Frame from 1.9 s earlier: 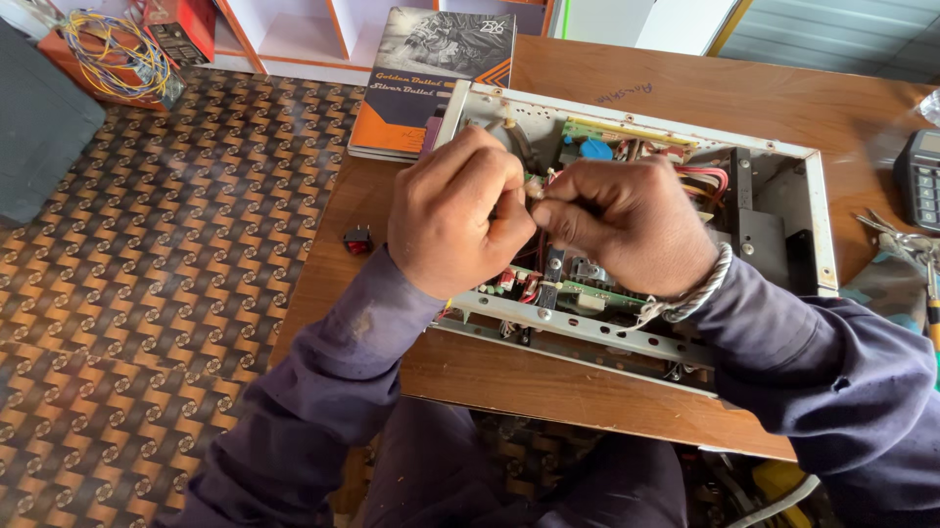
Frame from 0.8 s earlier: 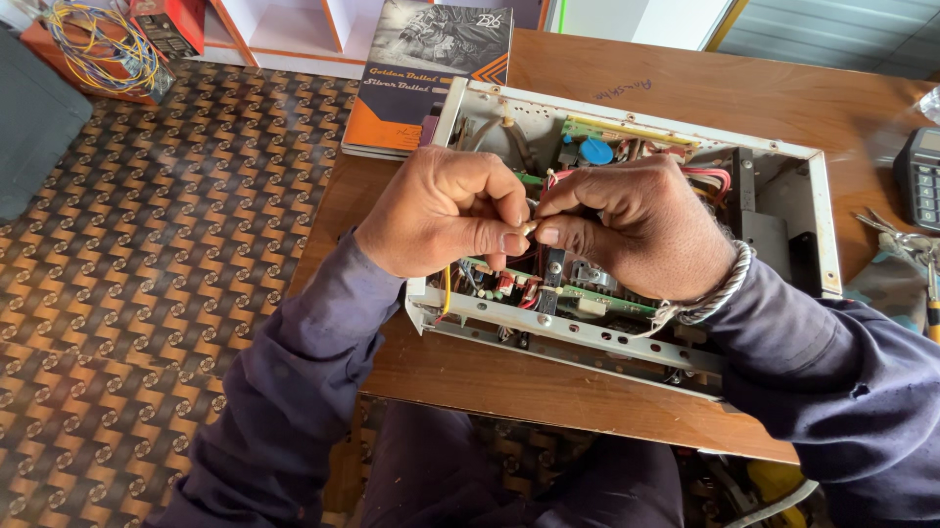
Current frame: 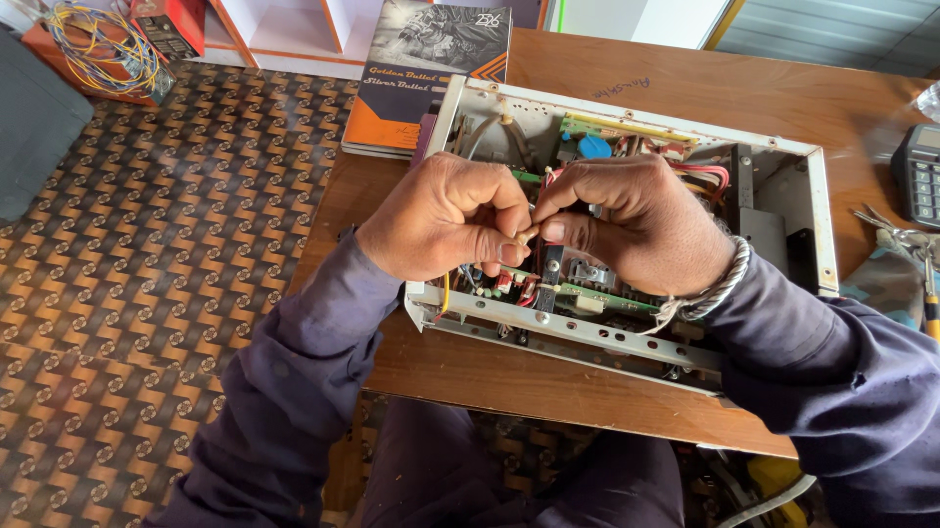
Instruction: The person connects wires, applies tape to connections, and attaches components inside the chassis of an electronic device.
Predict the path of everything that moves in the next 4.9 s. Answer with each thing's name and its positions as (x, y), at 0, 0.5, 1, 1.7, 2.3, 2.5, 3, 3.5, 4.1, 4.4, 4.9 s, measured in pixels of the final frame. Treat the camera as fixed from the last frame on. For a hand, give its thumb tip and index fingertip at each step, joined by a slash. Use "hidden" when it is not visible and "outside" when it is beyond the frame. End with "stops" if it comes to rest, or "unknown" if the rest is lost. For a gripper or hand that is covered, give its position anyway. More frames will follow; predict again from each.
red wire with metal terminal: (526, 235) (534, 198) (528, 194) (525, 194) (521, 201) (516, 207) (522, 198) (523, 202) (499, 154) (520, 190) (515, 190)
red wire with metal terminal: hidden hidden hidden hidden hidden hidden hidden hidden (556, 175) (513, 246) (513, 246)
left hand: (527, 253)/(505, 236) (518, 214)/(497, 202) (518, 195)/(512, 178) (513, 200)/(510, 175) (507, 199)/(508, 188) (504, 193)/(509, 186) (518, 198)/(509, 189) (517, 190)/(514, 187) (486, 164)/(489, 160) (512, 192)/(502, 186) (522, 204)/(514, 160)
right hand: (547, 231)/(537, 223) (551, 212)/(550, 194) (542, 218)/(534, 205) (534, 219)/(539, 219) (532, 226)/(539, 217) (518, 241)/(533, 226) (524, 227)/(535, 209) (538, 228)/(540, 221) (550, 181)/(577, 159) (524, 213)/(544, 187) (539, 190)/(548, 182)

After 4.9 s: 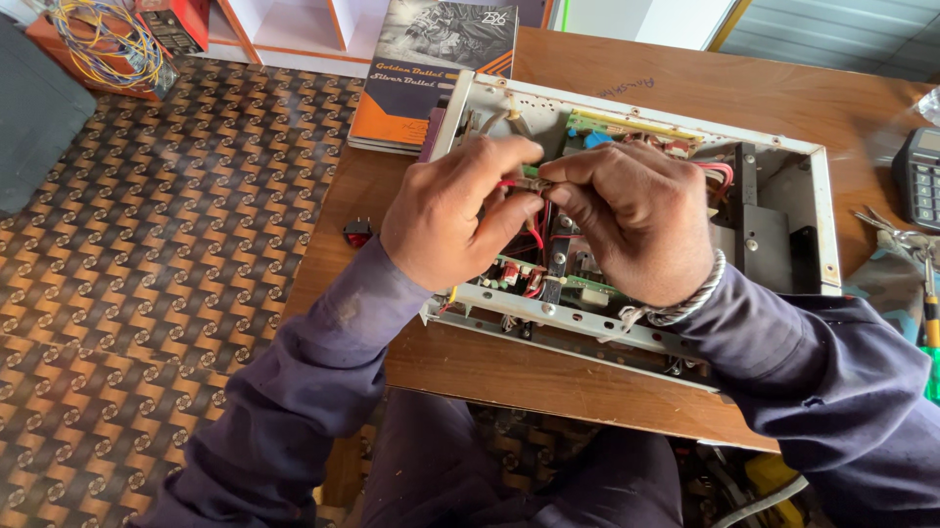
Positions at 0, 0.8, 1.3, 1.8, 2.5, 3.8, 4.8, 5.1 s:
red wire with metal terminal: (526, 185) (506, 207) (531, 197) (532, 198) (513, 196) (532, 220) (501, 167) (513, 182)
left hand: (533, 200)/(525, 156) (476, 184)/(489, 189) (516, 199)/(511, 198) (524, 210)/(517, 196) (518, 201)/(504, 170) (532, 222)/(516, 217) (501, 174)/(512, 168) (500, 183)/(511, 187)
right hand: (549, 185)/(559, 178) (522, 218)/(535, 210) (532, 205)/(545, 197) (530, 209)/(543, 196) (540, 205)/(552, 194) (536, 211)/(557, 217) (540, 213)/(551, 204) (537, 224)/(548, 212)

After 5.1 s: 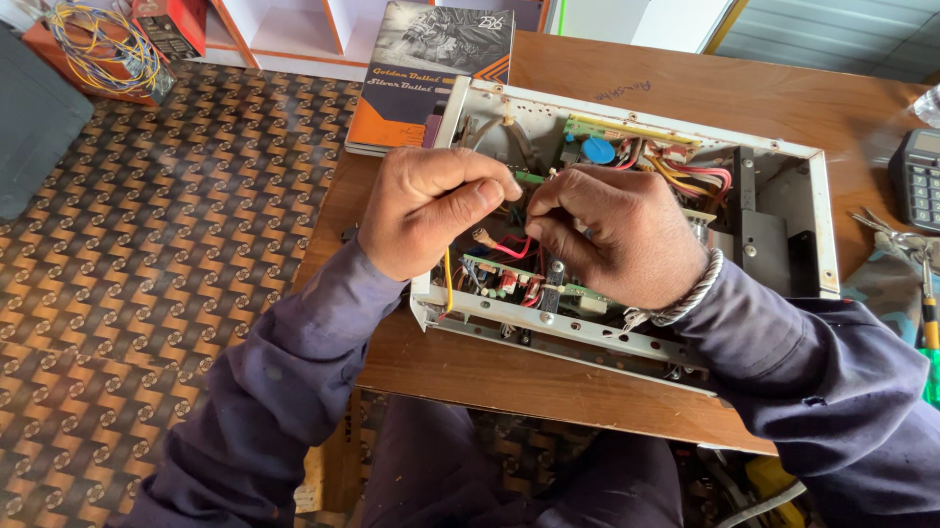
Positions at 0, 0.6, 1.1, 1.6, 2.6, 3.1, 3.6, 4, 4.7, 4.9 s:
red wire with metal terminal: (510, 186) (520, 187) (518, 182) (491, 169) (496, 175) (499, 155) (515, 160) (537, 198) (528, 226) (529, 226)
left hand: (497, 187)/(508, 191) (504, 191)/(515, 194) (506, 170)/(519, 181) (478, 163)/(489, 185) (484, 166)/(493, 178) (488, 159)/(505, 151) (510, 167)/(516, 158) (513, 199)/(519, 181) (514, 217)/(504, 209) (514, 216)/(506, 210)
right hand: (534, 227)/(545, 216) (535, 231)/(545, 220) (532, 234)/(542, 224) (527, 248)/(542, 232) (525, 249)/(539, 233) (527, 252)/(539, 233) (528, 221)/(547, 215) (527, 226)/(555, 186) (539, 243)/(548, 232) (541, 247)/(581, 246)

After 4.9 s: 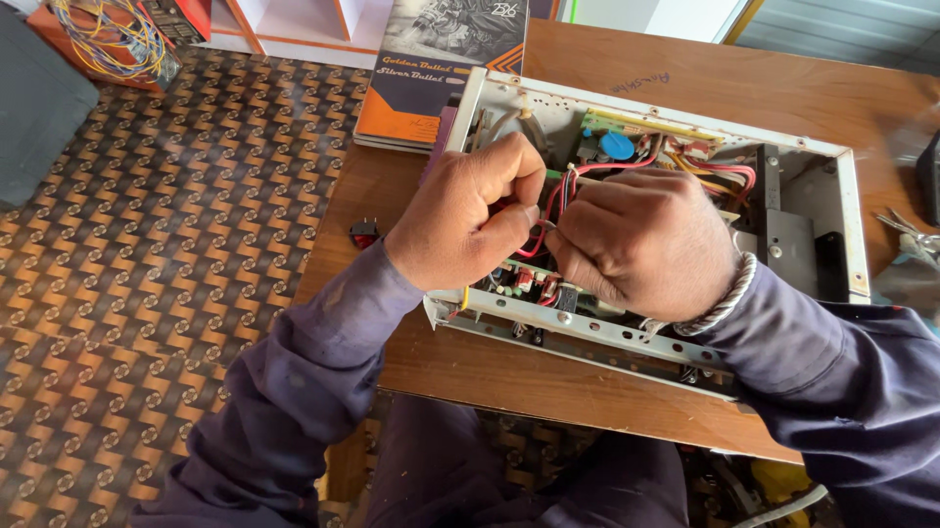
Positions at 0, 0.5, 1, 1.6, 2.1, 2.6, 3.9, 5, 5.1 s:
red wire with metal terminal: (540, 221) (536, 204) (545, 199) (495, 134) (520, 157) (502, 142) (549, 234) (543, 195) (535, 196)
red wire with metal terminal: (524, 251) (524, 251) (524, 251) (524, 251) (524, 251) (524, 251) (629, 103) (625, 118) (620, 113)
left hand: (525, 211)/(517, 205) (517, 193)/(504, 184) (527, 192)/(515, 181) (474, 137)/(470, 105) (487, 143)/(492, 127) (485, 143)/(485, 120) (531, 235)/(518, 238) (543, 172)/(536, 185) (534, 153)/(532, 166)
right hand: (553, 244)/(594, 243) (543, 236)/(566, 178) (552, 215)/(562, 207) (693, 191)/(689, 174) (794, 328)/(796, 314) (561, 244)/(564, 222) (634, 108)/(622, 69) (612, 122)/(596, 66) (615, 141)/(600, 69)

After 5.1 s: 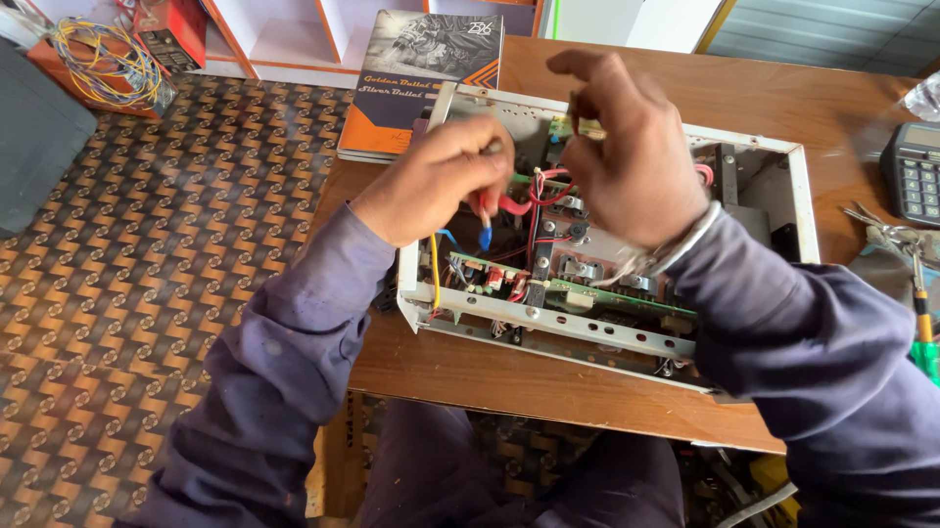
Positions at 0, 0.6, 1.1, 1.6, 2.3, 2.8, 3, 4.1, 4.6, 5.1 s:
red wire with metal terminal: (508, 202) (464, 127) (535, 157) (539, 150) (531, 165) (526, 172) (526, 168) (522, 175) (525, 174) (528, 154)
red wire with metal terminal: (573, 120) (546, 120) (573, 105) (543, 99) (520, 115) (520, 121) (521, 120) (514, 127) (516, 126) (527, 114)
wire with blue taped end: (485, 235) (501, 221) (519, 192) (498, 159) (501, 172) (501, 171) (504, 170) (499, 176) (505, 174) (510, 159)
left hand: (505, 161)/(504, 173) (472, 129)/(476, 74) (515, 216)/(507, 193) (481, 179)/(467, 167) (487, 186)/(470, 175) (510, 184)/(486, 163) (504, 181)/(488, 166) (491, 184)/(477, 174) (496, 193)/(484, 188) (511, 189)/(499, 184)
right hand: (580, 147)/(563, 80) (511, 199)/(527, 192) (551, 172)/(543, 168) (550, 183)/(546, 155) (526, 190)/(526, 174) (532, 189)/(528, 179) (524, 189)/(522, 176) (513, 198)/(517, 176) (515, 194)/(520, 176) (528, 171)/(530, 156)

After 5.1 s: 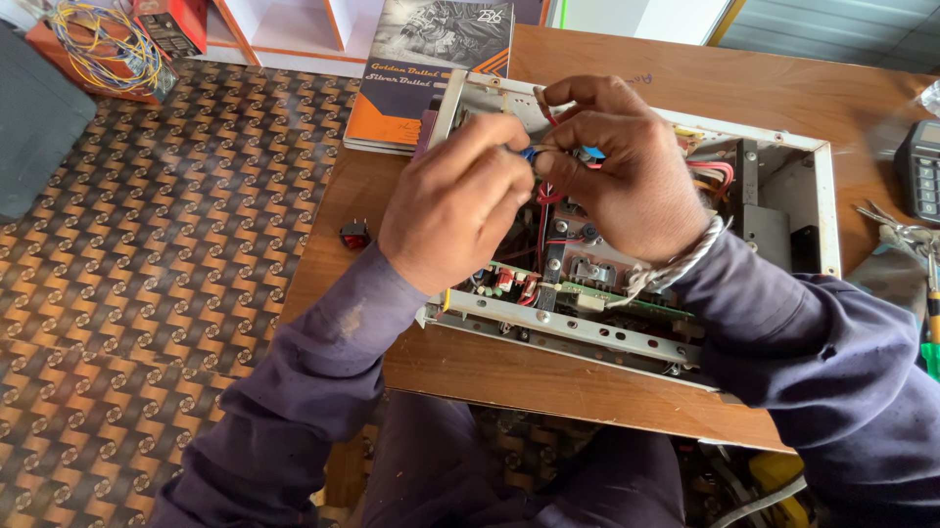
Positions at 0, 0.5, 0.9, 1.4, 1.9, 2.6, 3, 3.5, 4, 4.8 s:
red wire with metal terminal: (545, 150) (547, 159) (532, 157) (546, 172) (543, 169) (542, 177) (558, 195) (564, 200) (553, 243) (537, 214)
red wire with metal terminal: (545, 107) (539, 109) (529, 112) (542, 123) (541, 118) (543, 126) (547, 128) (548, 122) (550, 112) (537, 126)
wire with blue taped end: (526, 154) (510, 162) (497, 158) (513, 175) (514, 168) (517, 165) (542, 189) (548, 203) (555, 217) (532, 187)
left hand: (526, 186)/(515, 181) (518, 175)/(504, 171) (504, 171)/(492, 167) (518, 185)/(517, 167) (526, 183)/(519, 186) (510, 173)/(499, 145) (519, 183)/(511, 187) (526, 189)/(532, 162) (526, 226)/(528, 218) (512, 191)/(511, 179)
right hand: (544, 167)/(546, 151) (531, 182)/(540, 158) (520, 192)/(526, 159) (523, 197)/(540, 181) (529, 204)/(542, 176) (532, 208)/(539, 185) (550, 167)/(544, 168) (548, 209)/(530, 190) (552, 155)/(554, 156) (564, 163)/(561, 171)

